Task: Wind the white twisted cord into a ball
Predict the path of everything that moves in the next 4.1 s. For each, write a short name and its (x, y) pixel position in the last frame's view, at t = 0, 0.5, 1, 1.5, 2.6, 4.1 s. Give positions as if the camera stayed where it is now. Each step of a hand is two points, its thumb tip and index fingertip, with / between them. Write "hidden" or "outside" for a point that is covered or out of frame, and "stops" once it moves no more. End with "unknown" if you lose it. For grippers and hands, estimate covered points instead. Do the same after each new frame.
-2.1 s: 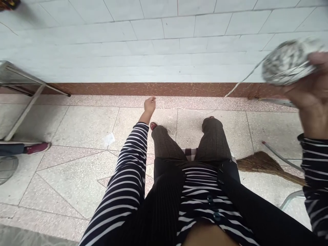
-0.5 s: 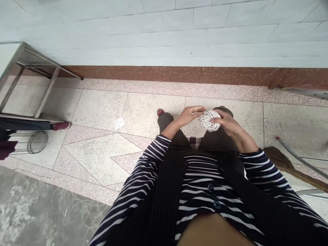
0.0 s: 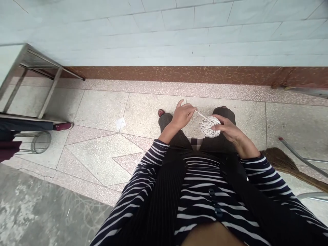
ball of white twisted cord: (210, 126) (217, 124) (222, 110) (224, 115) (286, 99) (232, 107)
left hand: (194, 110)/(199, 113) (187, 104)/(193, 106) (203, 104)/(206, 98) (197, 103)/(195, 110) (181, 61)/(184, 62) (196, 101)/(196, 107)
right hand: (210, 128)/(208, 119) (217, 128)/(214, 114) (227, 113)/(224, 100) (231, 119)/(226, 104) (321, 106)/(284, 66) (239, 113)/(233, 92)

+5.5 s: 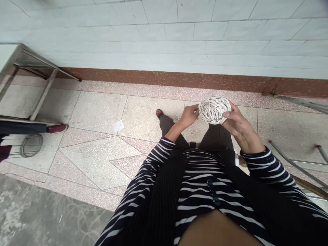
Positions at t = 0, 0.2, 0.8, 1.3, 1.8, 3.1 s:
ball of white twisted cord: (215, 110) (226, 100) (224, 94) (233, 80) (206, 111) hidden
left hand: (199, 111)/(202, 115) (200, 112)/(203, 113) (204, 104)/(203, 110) (205, 117)/(203, 122) (198, 114)/(198, 121) (193, 107)/(194, 110)
right hand: (219, 114)/(216, 98) (227, 109)/(224, 88) (227, 104)/(230, 82) (232, 89)/(238, 70) (206, 119)/(203, 105) unknown

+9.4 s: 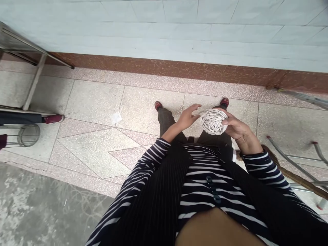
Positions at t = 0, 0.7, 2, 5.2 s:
left hand: (200, 115)/(202, 108) (198, 111)/(195, 119) (199, 123)/(198, 125) unknown
right hand: (219, 123)/(212, 112) (220, 121)/(215, 111) (215, 127)/(203, 111) unknown

